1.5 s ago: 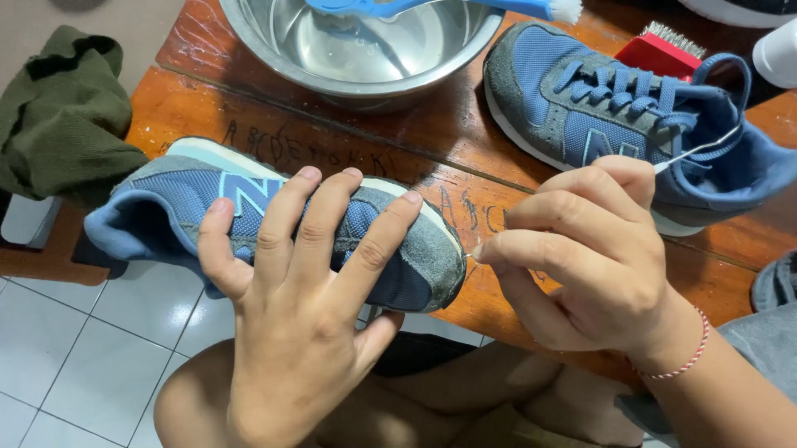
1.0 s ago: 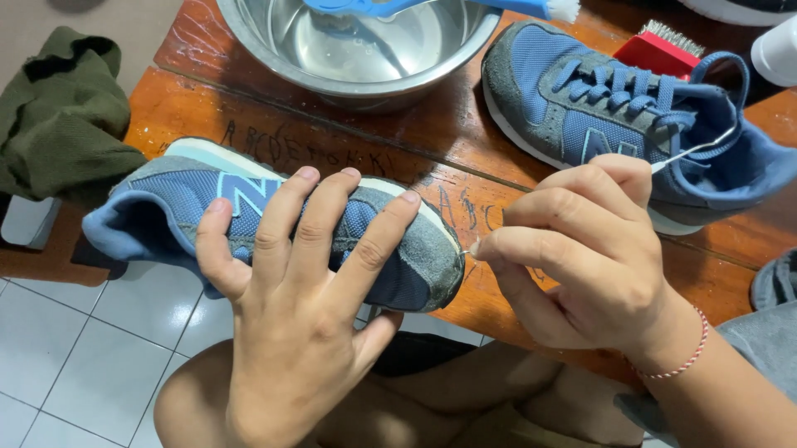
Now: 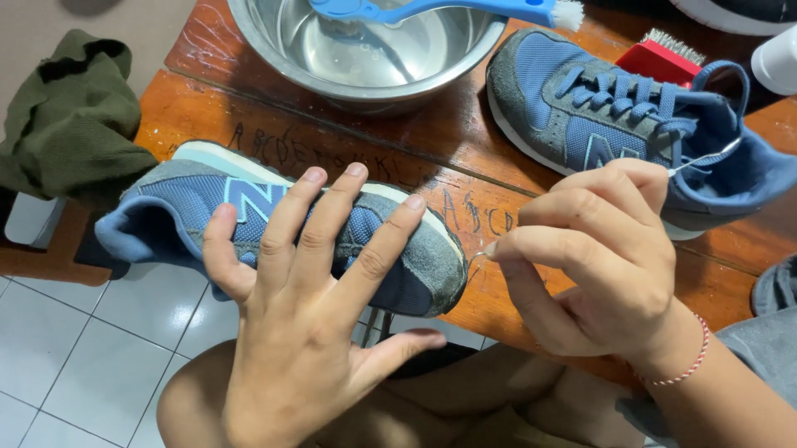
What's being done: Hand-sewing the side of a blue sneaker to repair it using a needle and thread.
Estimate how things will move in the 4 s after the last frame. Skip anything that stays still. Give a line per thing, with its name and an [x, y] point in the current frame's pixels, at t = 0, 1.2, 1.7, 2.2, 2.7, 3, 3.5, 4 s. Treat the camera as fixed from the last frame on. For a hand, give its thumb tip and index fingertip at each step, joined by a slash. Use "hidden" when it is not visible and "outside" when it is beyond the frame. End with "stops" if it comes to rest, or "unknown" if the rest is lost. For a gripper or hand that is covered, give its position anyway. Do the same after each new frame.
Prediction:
double-ended metal pick with white handle: [670, 173] [668, 184] [653, 182] [648, 183] [649, 181] [644, 185] [649, 185] [642, 185]
left hand: [458, 337]/[419, 205] [394, 280]/[416, 288] [434, 292]/[441, 244] stops
right hand: [511, 235]/[504, 249] [492, 244]/[489, 240] [482, 246]/[489, 257] [479, 247]/[487, 257] [481, 246]/[491, 260] [483, 246]/[481, 261] [486, 248]/[483, 264] [486, 253]/[478, 269]

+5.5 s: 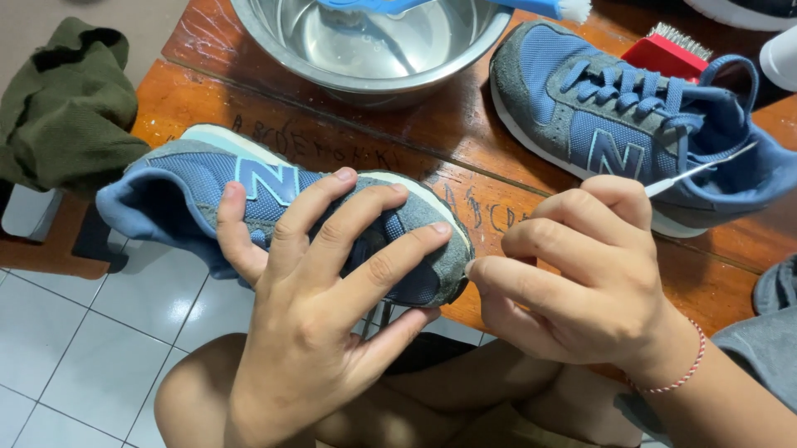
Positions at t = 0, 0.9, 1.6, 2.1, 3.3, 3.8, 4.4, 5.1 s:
double-ended metal pick with white handle: [656, 188] [653, 189] [661, 186] [668, 185] [644, 175] [644, 180] [653, 182] [654, 180]
right hand: [488, 251]/[484, 272] [491, 255]/[482, 275] [493, 256]/[488, 272] [500, 253]/[492, 269] [492, 244]/[500, 261] [487, 249]/[486, 268] [491, 249]/[489, 267] [494, 244]/[494, 263]

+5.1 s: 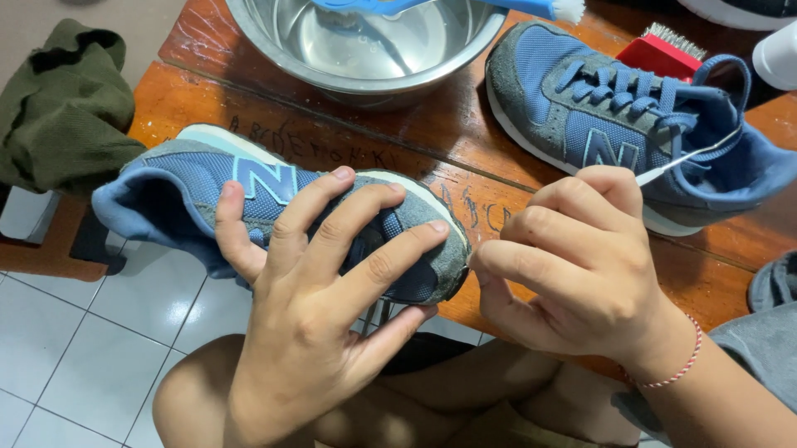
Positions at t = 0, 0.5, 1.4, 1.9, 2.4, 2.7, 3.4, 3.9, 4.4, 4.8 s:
blue and grey sneaker: [274, 208] [273, 209] [272, 210] [274, 208] [272, 208] [274, 208] [271, 213] [268, 220] stops
double-ended metal pick with white handle: [645, 178] [650, 180] [643, 182] [637, 183] [647, 190] [641, 190] [660, 184] [683, 184] [682, 186] [677, 189]
left hand: [429, 294]/[440, 236] [428, 293]/[439, 234] [428, 293]/[439, 235] [426, 295]/[437, 237] [426, 295]/[437, 237] [427, 296]/[435, 236] [454, 305]/[447, 243] [454, 323]/[448, 253] [453, 312]/[442, 272] [376, 263]/[390, 261]
right hand: [488, 242]/[488, 262] [485, 247]/[488, 262] [486, 244]/[484, 264] [474, 253]/[477, 273] [485, 258]/[475, 274] [483, 267]/[473, 278] [494, 253]/[496, 269] [495, 250]/[503, 258] stops

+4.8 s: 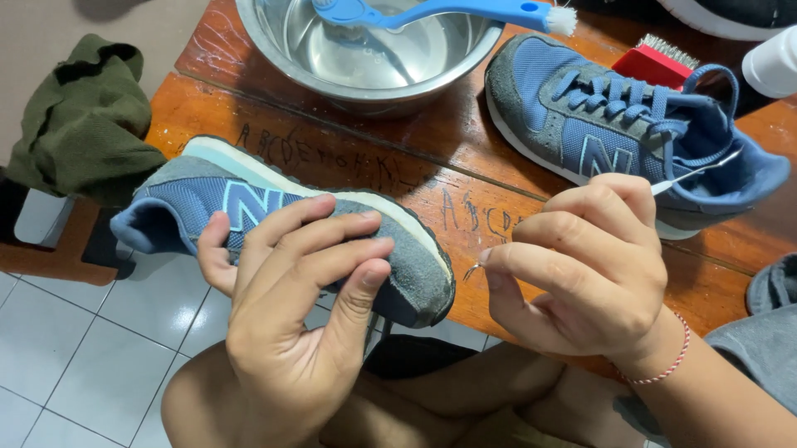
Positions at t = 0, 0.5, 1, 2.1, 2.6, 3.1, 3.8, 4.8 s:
double-ended metal pick with white handle: [659, 188] [644, 189] [631, 194] [635, 194] [665, 190] [647, 197] [633, 215] [614, 222]
left hand: [376, 258]/[390, 257] [395, 267]/[392, 275] [404, 273]/[399, 263] [409, 273]/[399, 263] [405, 277]/[397, 270] [460, 331]/[413, 259] [442, 347]/[401, 291] [442, 343]/[404, 290]
right hand: [489, 248]/[493, 258] [484, 260]/[480, 258] [489, 253]/[465, 256] [494, 241]/[466, 251] [516, 242]/[481, 260] [506, 264]/[477, 280] [479, 309]/[461, 305] [473, 303]/[453, 287]

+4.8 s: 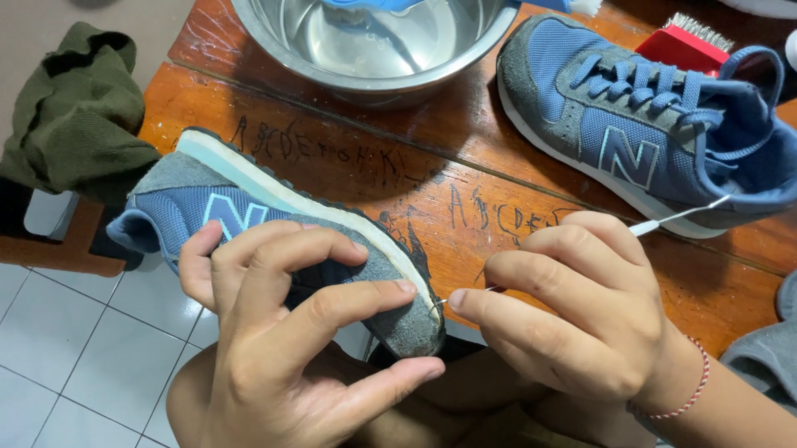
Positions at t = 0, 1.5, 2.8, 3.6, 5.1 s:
double-ended metal pick with white handle: [643, 228] [640, 219] [618, 212] [628, 215] [632, 212]
left hand: [449, 355]/[408, 298] [447, 361]/[409, 302] [447, 360]/[414, 313] [452, 360]/[419, 312] [448, 359]/[415, 306]
right hand: [483, 314]/[461, 295] [493, 301]/[459, 295] [487, 299]/[461, 300] [489, 305]/[462, 305] [495, 294]/[471, 301]

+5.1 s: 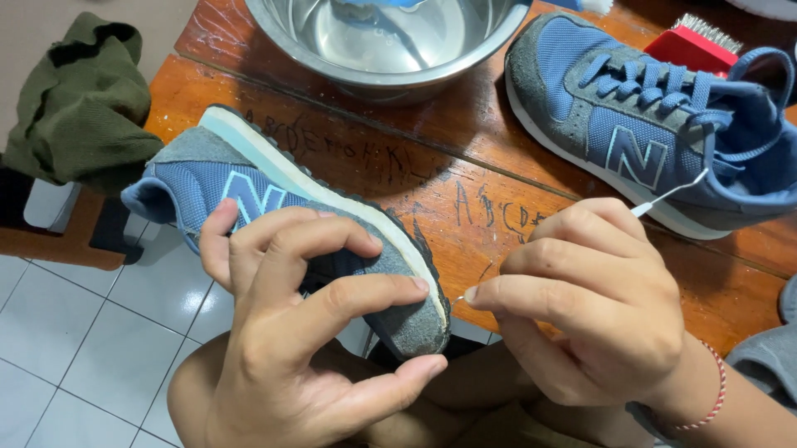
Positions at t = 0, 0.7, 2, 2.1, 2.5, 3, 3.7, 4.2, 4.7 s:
double-ended metal pick with white handle: [640, 209] [655, 223] [637, 205] [644, 207] [646, 214] [639, 215] [659, 217] stops
right hand: [501, 290]/[477, 297] [494, 300]/[467, 299] [509, 303]/[482, 310] [500, 291]/[478, 304] [494, 288]/[471, 297] [495, 300]/[470, 311] [498, 294]/[469, 299] stops

